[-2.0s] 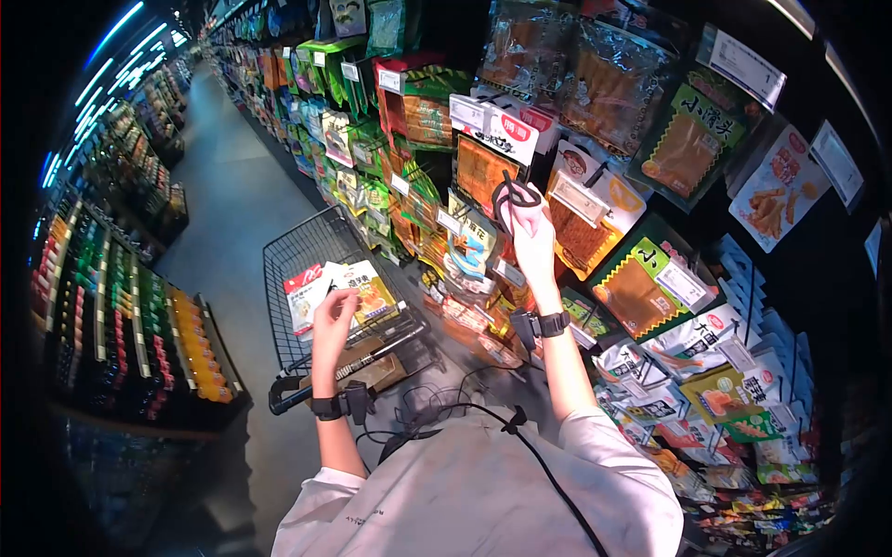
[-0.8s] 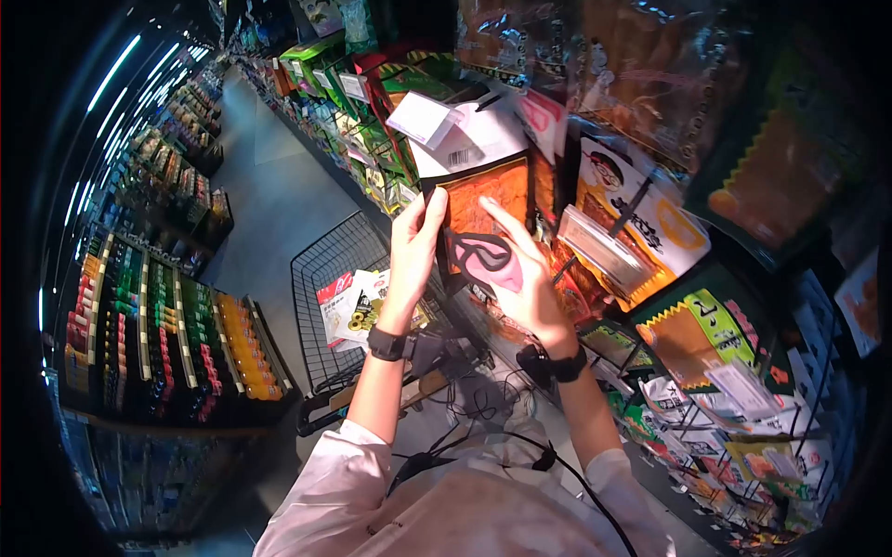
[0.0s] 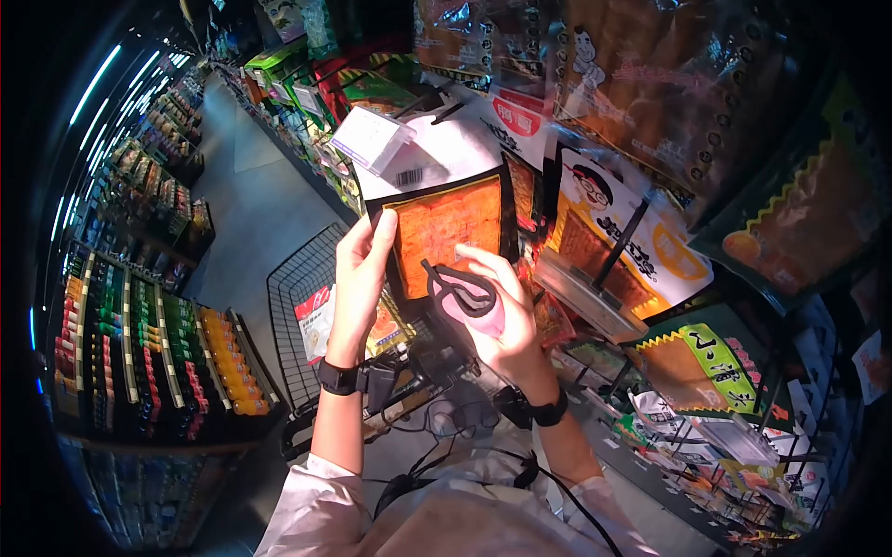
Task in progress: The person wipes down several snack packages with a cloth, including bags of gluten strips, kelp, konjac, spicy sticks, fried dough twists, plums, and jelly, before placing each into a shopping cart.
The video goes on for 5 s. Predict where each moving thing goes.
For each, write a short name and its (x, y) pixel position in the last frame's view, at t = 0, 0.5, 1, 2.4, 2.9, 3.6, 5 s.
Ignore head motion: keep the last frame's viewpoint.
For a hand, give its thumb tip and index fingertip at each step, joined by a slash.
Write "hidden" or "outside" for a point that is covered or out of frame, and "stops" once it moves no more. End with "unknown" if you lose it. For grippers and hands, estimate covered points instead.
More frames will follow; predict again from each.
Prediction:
pink cloth with black trim: (467, 298) (422, 308) (476, 277) (379, 314) (341, 309) (401, 285) (333, 309)
black and white pack of orange spicy snack: (439, 206) (378, 239) (377, 256) (369, 278) (399, 292) (417, 308) (332, 252)
left hand: (394, 218)/(404, 210) (371, 243)/(377, 234) (321, 282)/(329, 268) (260, 347)/(268, 321) (331, 355)/(311, 305) (302, 347)/(286, 300) (255, 309)/(275, 284)
right hand: (464, 307)/(456, 274) (440, 323)/(408, 269) (481, 287)/(487, 243) (359, 317)/(367, 284) (316, 327)/(314, 283) (386, 268)/(396, 257) (321, 343)/(322, 289)

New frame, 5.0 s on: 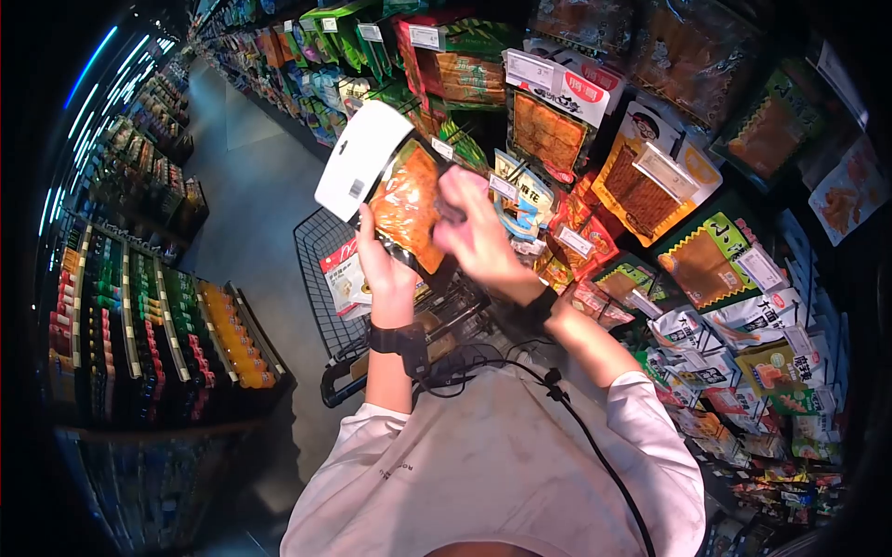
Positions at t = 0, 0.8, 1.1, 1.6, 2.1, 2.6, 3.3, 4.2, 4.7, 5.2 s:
pink cloth with black trim: (461, 196) (435, 193) (409, 265) (444, 267) (400, 273) (477, 288) (471, 288) (498, 169) (666, 230) (651, 221)
black and white pack of orange spicy snack: (390, 188) (435, 218) (388, 217) (410, 263) (386, 279) (317, 245) stops
black wire shopping cart: (365, 295) (365, 295) (365, 295) (365, 295) (365, 295) (365, 295) (379, 264) (347, 234) (340, 224) (325, 223)
left hand: (360, 206)/(382, 185) (398, 210)/(440, 198) (337, 225)/(368, 204) (337, 276)/(341, 248) (363, 346)/(373, 324) (367, 326)/(376, 324) (408, 341)/(407, 336) (393, 273)/(391, 264) (387, 250)/(377, 241) (397, 200)/(393, 188)
right hand: (441, 230)/(453, 179) (432, 231)/(424, 171) (418, 301)/(393, 256) (433, 273)/(438, 271) (391, 278)/(393, 273) (470, 304)/(473, 290) (461, 292)/(479, 283) (480, 186)/(486, 170) (652, 220)/(679, 209) (636, 212)/(659, 212)

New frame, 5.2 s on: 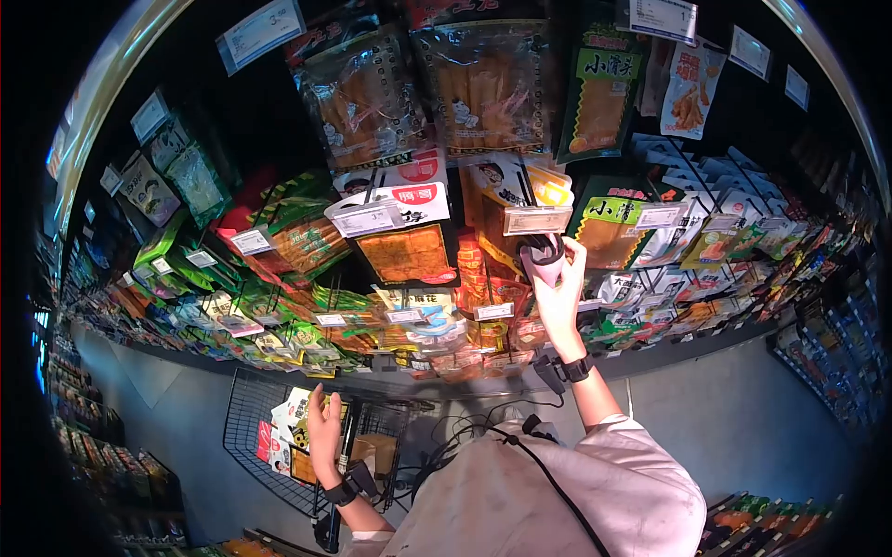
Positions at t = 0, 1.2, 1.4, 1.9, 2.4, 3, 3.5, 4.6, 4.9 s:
pink cloth with black trim: (544, 258) (453, 311) (391, 283) (283, 379) (321, 333) (327, 354) (328, 327) (393, 354) (408, 364)
yellow and white pack of spicy sticks: (519, 206) (392, 354) (347, 366) (338, 387) (330, 376) (305, 344) (308, 353) (354, 347) (339, 362)
left hand: (335, 395)/(321, 385) (390, 381)/(383, 354) (342, 385)/(332, 360) (347, 412)/(326, 383) (306, 386)/(319, 369) (256, 387)/(268, 348) (258, 389)/(265, 355) (327, 378)/(337, 337) (310, 412)/(313, 360)
right hand: (527, 261)/(544, 244) (448, 300)/(434, 285) (386, 303)/(381, 270) (320, 414)/(265, 384) (331, 374)/(314, 331) (347, 397)/(311, 370) (344, 373)/(323, 329) (420, 391)/(377, 348) (427, 399)/(388, 346)

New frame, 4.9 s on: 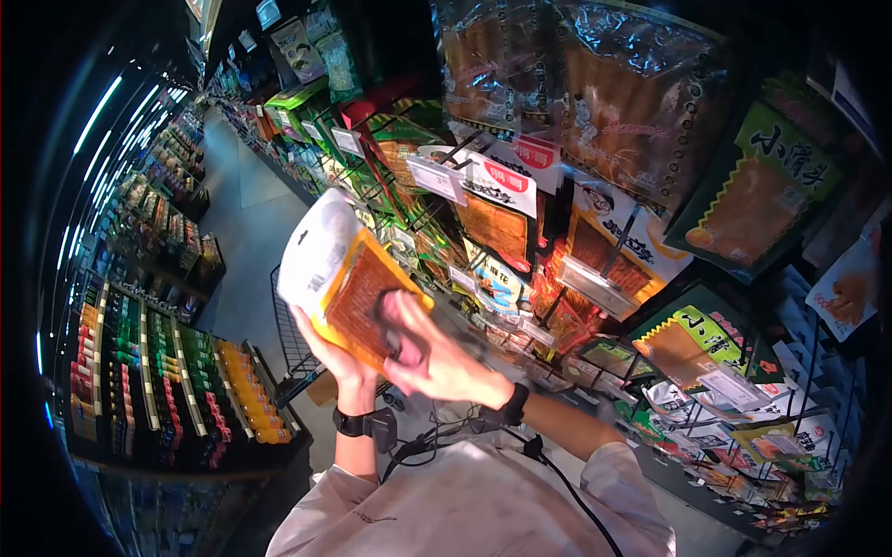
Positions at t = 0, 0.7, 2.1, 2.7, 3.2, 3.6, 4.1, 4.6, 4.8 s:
pink cloth with black trim: (403, 327) (343, 287) (281, 319) (319, 288) (324, 294) (447, 314) (507, 308) (475, 336) (428, 342)
yellow and white pack of spicy sticks: (351, 285) (385, 311) (301, 323) (362, 284) (331, 297) stops
blue and cream bag of fried dough twists: (495, 285) (495, 285) (495, 285) (495, 285) (495, 285) (495, 285) (494, 273) (461, 309) (424, 339)
left hand: (292, 310)/(329, 271) (319, 345)/(344, 304) (213, 330)/(230, 311) (210, 355)/(216, 344) (223, 352)/(232, 342) (247, 324)/(259, 318) (258, 316)/(270, 312) (267, 320)/(281, 318) (282, 324)/(294, 319)
right hand: (396, 366)/(398, 301) (339, 325)/(330, 258) (269, 334)/(277, 318) (313, 291)/(323, 283) (320, 297)/(324, 284) (438, 308)/(446, 301) (501, 297)/(513, 287) (466, 327)/(475, 317) (423, 342)/(426, 325)

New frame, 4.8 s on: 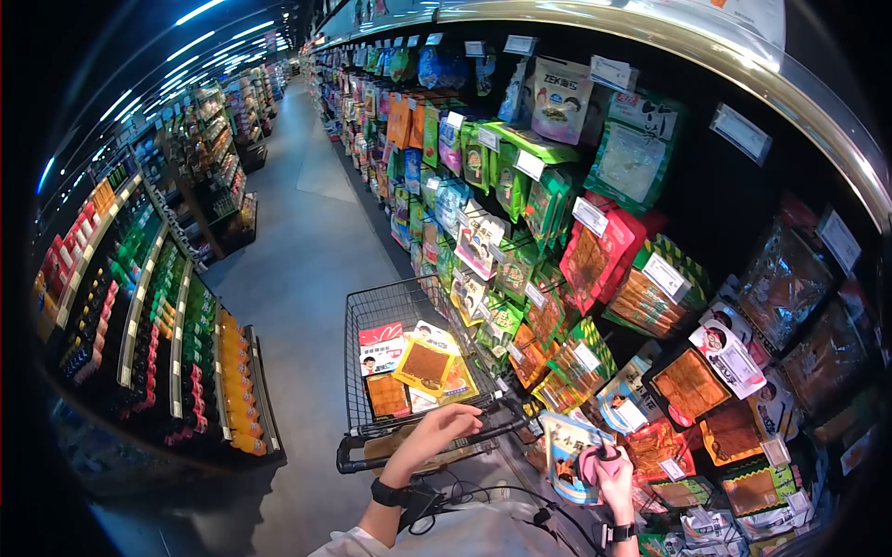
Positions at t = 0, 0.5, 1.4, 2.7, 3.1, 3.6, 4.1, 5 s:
pink cloth with black trim: (601, 465) (582, 411) (452, 378) (517, 346) (502, 350) (477, 364) (435, 405) (481, 420)
blue and cream bag of fried dough twists: (576, 457) (512, 419) (476, 395) (479, 394) (470, 381) (451, 379) (408, 370) (411, 384)
left hand: (470, 419)/(480, 414) (499, 444)/(499, 416) (461, 417)/(451, 387) (484, 401)/(473, 366) (456, 381)/(455, 364) (398, 375)/(437, 357) (355, 371)/(392, 349) (356, 376)/(385, 363)
right hand: (596, 464)/(601, 449) (574, 398)/(573, 384) (435, 408)/(464, 333) (485, 361)/(511, 314) (499, 361)/(496, 328) (465, 391)/(466, 360) (442, 450)/(423, 427) (470, 416)/(464, 404)

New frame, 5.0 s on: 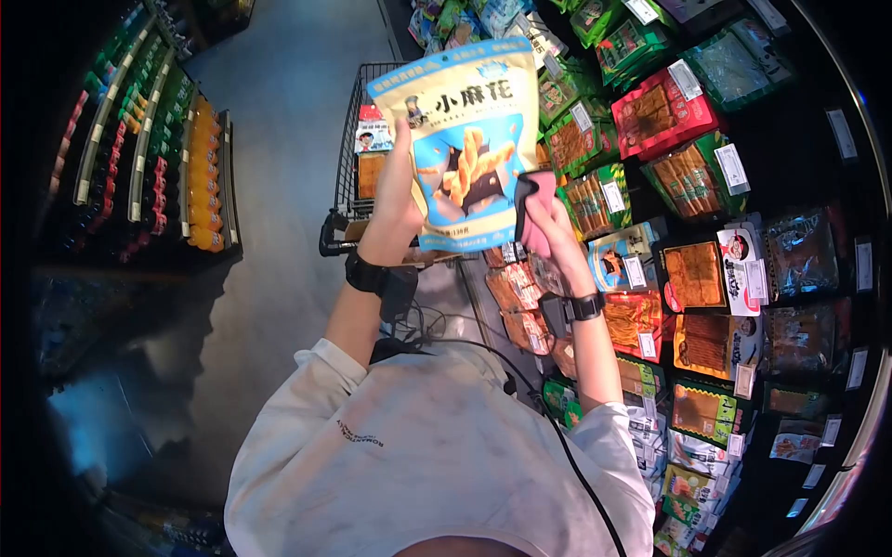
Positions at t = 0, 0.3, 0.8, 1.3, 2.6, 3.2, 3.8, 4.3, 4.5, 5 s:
pink cloth with black trim: (535, 209) (585, 221) (623, 279) (628, 294) (551, 218) (457, 190) (466, 244) (527, 192) (551, 171) (521, 187)
blue and cream bag of fried dough twists: (463, 146) (509, 155) (622, 199) (611, 244) (505, 242) (462, 268) (406, 224) (456, 219) (482, 191) (474, 170)
left hand: (406, 117)/(444, 113) (449, 120)/(472, 119) (615, 193)/(621, 183) (613, 240)/(600, 216) (509, 249)/(519, 212) (447, 265)/(455, 237) (378, 216)/(389, 192) (437, 217)/(438, 203) (453, 194)/(455, 185) (437, 163)/(431, 166)
right hand: (529, 200)/(516, 187) (581, 211)/(565, 218) (617, 288)/(620, 244) (639, 286)/(611, 299) (546, 259)/(539, 191) (453, 201)/(454, 171) (465, 225)/(441, 228) (529, 176)/(516, 171) (551, 159)/(539, 154) (519, 182)/(513, 194)

